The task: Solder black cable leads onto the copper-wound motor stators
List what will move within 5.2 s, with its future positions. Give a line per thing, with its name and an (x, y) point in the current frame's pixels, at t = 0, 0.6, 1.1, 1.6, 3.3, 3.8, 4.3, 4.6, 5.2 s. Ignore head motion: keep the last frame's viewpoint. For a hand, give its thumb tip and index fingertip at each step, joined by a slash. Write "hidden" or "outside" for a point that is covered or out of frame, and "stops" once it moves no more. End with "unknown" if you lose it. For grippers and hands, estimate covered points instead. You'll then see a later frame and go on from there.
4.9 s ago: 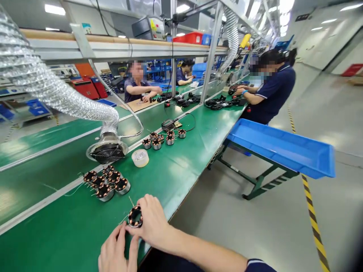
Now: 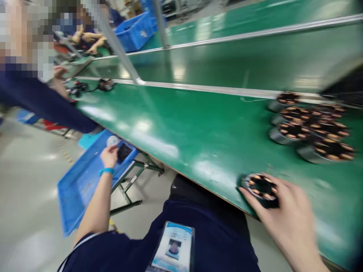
copper-wound motor stator: (261, 189) (263, 185) (265, 185) (265, 185) (266, 190) (265, 188) (264, 187) (263, 186) (266, 183)
left hand: (118, 146)/(119, 147) (255, 169)/(270, 157) (256, 167)/(278, 158) (257, 169)/(281, 162) (227, 143)/(230, 128) (127, 153)/(125, 152) (127, 150)/(125, 154) (119, 144)/(117, 147) (274, 152)/(273, 154)

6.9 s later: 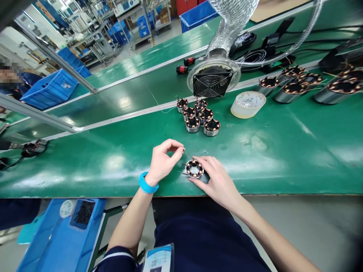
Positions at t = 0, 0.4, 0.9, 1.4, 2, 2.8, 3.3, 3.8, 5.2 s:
copper-wound motor stator: (195, 169) (195, 169) (195, 169) (195, 169) (195, 169) (196, 171) (199, 142) (199, 138) (199, 138)
black cable assembly with control box and motor cap (yellow leads): hidden hidden hidden hidden hidden hidden hidden (193, 72) (185, 92)
black cable assembly with control box and motor cap: (278, 36) (278, 36) (278, 36) (278, 36) (278, 36) (278, 36) (278, 36) (278, 36) (171, 70)
left hand: (183, 149)/(183, 150) (185, 149)/(186, 146) (191, 156)/(191, 159) (186, 151)/(185, 160) (183, 159)/(180, 168) (187, 164)/(188, 176) (157, 137)/(159, 144) (166, 108)/(163, 102) (166, 79)/(164, 68)
right hand: (191, 176)/(191, 158) (191, 176)/(191, 159) (191, 176)/(191, 159) (191, 176)/(191, 159) (190, 176)/(192, 160) (190, 177)/(191, 162) (197, 148)/(201, 134) (199, 144)/(204, 134) unknown

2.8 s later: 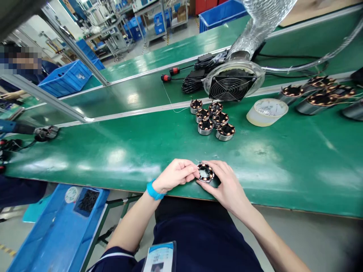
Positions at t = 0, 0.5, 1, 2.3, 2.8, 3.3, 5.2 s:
copper-wound motor stator: (205, 173) (210, 145) (210, 140) stops
black cable assembly with control box and motor cap (yellow leads): hidden hidden (211, 72) (199, 93) (194, 94) (151, 92) (99, 117)
black cable assembly with control box and motor cap: (227, 59) (227, 59) (227, 59) (197, 81) (190, 82) (147, 87) (101, 108)
left hand: (199, 165)/(197, 177) (167, 135)/(168, 142) (178, 107)/(176, 100) (180, 77)/(180, 66) (180, 76)/(176, 75) (122, 84)/(121, 83) (110, 108)/(99, 104)
right hand: (199, 178)/(201, 164) (209, 150)/(214, 137) (212, 146)/(218, 137) unknown

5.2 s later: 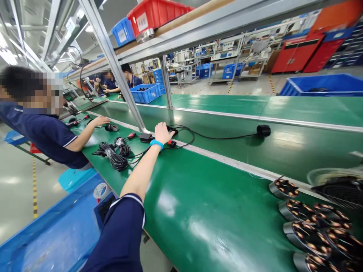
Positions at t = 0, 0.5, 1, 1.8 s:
black cable assembly with control box and motor cap (yellow leads): (166, 141) (168, 133) (177, 140) (109, 191)
black cable assembly with control box and motor cap: (170, 132) (172, 129) (175, 131) (110, 165)
left hand: (172, 131)/(164, 123) (181, 130)/(172, 128) (183, 148)/(178, 132) (120, 205)/(108, 171)

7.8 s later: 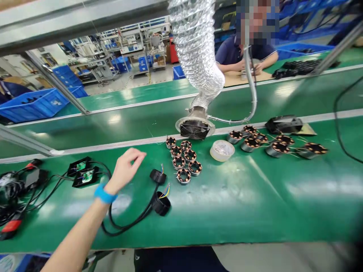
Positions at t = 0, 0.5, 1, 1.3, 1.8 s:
copper-wound motor stator: (183, 176) (183, 176) (183, 176) (184, 178) (186, 193)
corded soldering iron: hidden hidden hidden (194, 195) (199, 211)
thin solder wire: hidden (148, 129) (123, 168) (138, 157) (141, 161)
left hand: (144, 156)/(148, 157) (161, 142)/(162, 143) (144, 182)/(149, 181) (169, 192)/(163, 195) (175, 207)/(176, 208)

